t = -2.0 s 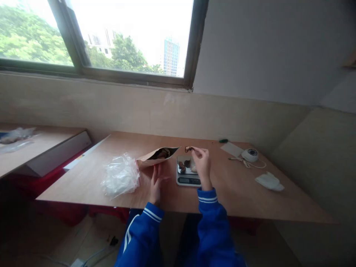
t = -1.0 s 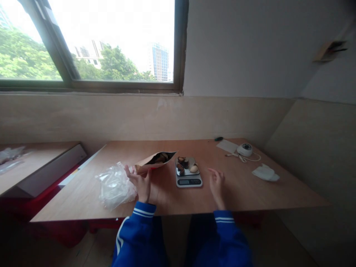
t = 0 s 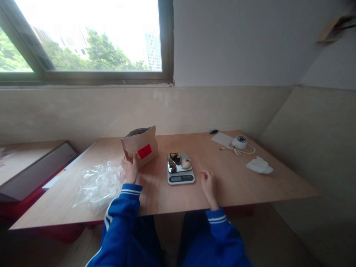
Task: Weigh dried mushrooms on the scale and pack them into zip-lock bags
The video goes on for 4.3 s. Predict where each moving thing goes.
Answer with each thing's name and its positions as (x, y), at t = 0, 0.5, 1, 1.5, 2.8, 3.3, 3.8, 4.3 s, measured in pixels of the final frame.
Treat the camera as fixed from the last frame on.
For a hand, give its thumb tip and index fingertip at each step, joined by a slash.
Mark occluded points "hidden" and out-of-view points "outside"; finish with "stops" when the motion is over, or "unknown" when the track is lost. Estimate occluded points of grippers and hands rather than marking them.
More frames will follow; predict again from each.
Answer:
clear zip-lock bag: hidden hidden hidden (152, 172) (160, 180) (152, 187) (157, 191) (154, 194)
left hand: (135, 155)/(126, 154) (129, 166)/(115, 159) (113, 181)/(111, 178) (152, 189)/(148, 175) (144, 189)/(145, 184) (144, 188)/(142, 184) (149, 188)/(145, 186) (146, 190)/(141, 188)
right hand: (204, 175)/(200, 174) (205, 175)/(203, 172) (205, 175)/(203, 172) (177, 178)/(174, 176) (176, 177)/(176, 175) (174, 163)/(183, 156) (178, 165)/(180, 160) (182, 163)/(181, 159)

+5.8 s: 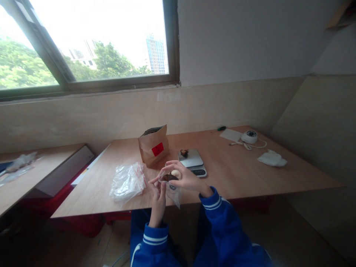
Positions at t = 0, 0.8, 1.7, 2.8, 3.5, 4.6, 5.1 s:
clear zip-lock bag: (173, 190) (168, 187) (167, 181) (182, 183) (187, 182) (194, 182) (195, 188)
handful of dried mushrooms: (172, 176) (168, 187) (167, 183) (182, 187) (192, 184) (198, 185) (199, 190)
dark dried mushroom piece: (184, 153) (184, 153) (162, 175) hidden hidden hidden hidden
left hand: (163, 181)/(159, 180) (158, 181)/(157, 178) (154, 181)/(156, 176) (166, 180)/(169, 187) (166, 176)/(169, 170) (175, 176)/(177, 176) (176, 180)/(176, 181)
right hand: (169, 184)/(163, 171) (184, 157)/(182, 154) (177, 178)/(180, 163) (198, 170)/(197, 174) (203, 169)/(196, 170) (213, 168)/(206, 169) (213, 170)/(208, 173)

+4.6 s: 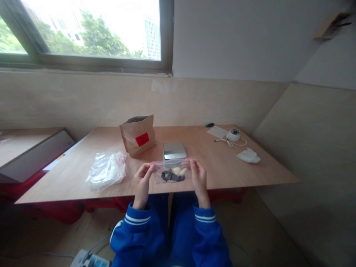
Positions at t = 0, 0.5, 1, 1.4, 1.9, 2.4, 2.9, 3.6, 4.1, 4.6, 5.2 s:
clear zip-lock bag: (172, 173) (171, 177) (171, 175) (168, 176) (169, 179) (168, 175) (168, 175) (168, 175) (167, 176) (168, 177) (163, 176)
handful of dried mushrooms: (175, 175) (175, 179) (173, 178) (170, 179) (170, 181) (170, 178) (170, 177) (170, 178) (168, 178) (169, 180) (164, 177)
left hand: (154, 165)/(156, 166) (153, 170)/(154, 170) (152, 165)/(154, 167) (155, 166)/(154, 166) (153, 171)/(150, 171) (154, 168)/(154, 165) (154, 169)/(156, 169) (159, 170)/(159, 168) (158, 169)/(157, 169) (158, 171)/(160, 170) (156, 169)/(157, 170)
right hand: (192, 160)/(186, 161) (191, 161)/(187, 164) (191, 159)/(185, 162) (186, 162)/(182, 162) (184, 164)/(181, 166) (185, 163)/(182, 166) (180, 166)/(179, 167) (179, 166)/(178, 166) (175, 168)/(176, 169) (176, 168)/(176, 169) (168, 166)/(169, 169)

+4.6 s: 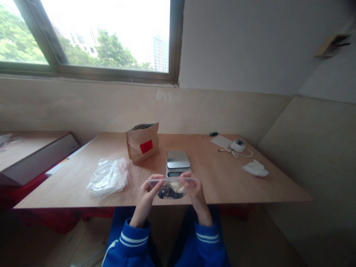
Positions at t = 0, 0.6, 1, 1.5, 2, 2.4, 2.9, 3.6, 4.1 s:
clear zip-lock bag: (172, 188) (166, 186) (168, 187) (164, 185) (164, 187) (164, 186) (162, 190) (159, 186) (210, 170)
handful of dried mushrooms: (173, 191) (167, 188) (169, 191) (165, 189) (165, 190) (165, 190) (165, 194) (161, 190) (209, 173)
left hand: (162, 182)/(164, 180) (160, 178)/(160, 180) (164, 182)/(165, 179) (161, 180)/(161, 181) (162, 180)/(161, 181) (156, 179)/(158, 182) (151, 178)/(157, 181) (141, 174)/(150, 179) (142, 175)/(150, 173)
right hand: (181, 179)/(180, 180) (172, 176)/(173, 180) (172, 183)/(170, 180) (167, 179)/(167, 181) (164, 178)/(166, 182) (168, 177)/(168, 180) (175, 174)/(165, 180) (169, 188)/(164, 182) (214, 173)/(215, 171)

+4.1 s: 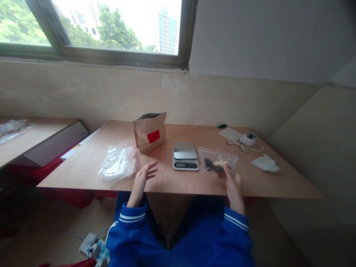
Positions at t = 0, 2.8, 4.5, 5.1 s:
brown paper pouch with red label: (150, 132) (161, 155) hidden (161, 150)
left hand: (149, 164)/(156, 162) (141, 150)/(141, 148) unknown
right hand: (222, 166)/(222, 164) (166, 173)/(164, 171) (188, 160)/(186, 155) (183, 151)/(183, 151)

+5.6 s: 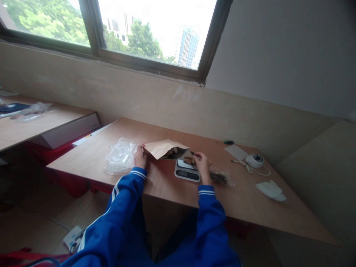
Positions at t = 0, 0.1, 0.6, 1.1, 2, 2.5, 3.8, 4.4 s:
brown paper pouch with red label: (165, 150) (164, 146) (165, 145) (167, 151) (166, 151) (164, 140) (167, 151) (166, 156)
pale dried mushroom piece: hidden hidden hidden hidden (176, 159) (192, 164) hidden hidden
right hand: (195, 156)/(194, 155) (195, 155)/(194, 156) (193, 146)/(187, 145) (175, 158)/(171, 158) (179, 160)/(174, 160) (194, 165)/(196, 162) (185, 157)/(179, 155) (165, 168)/(164, 168)

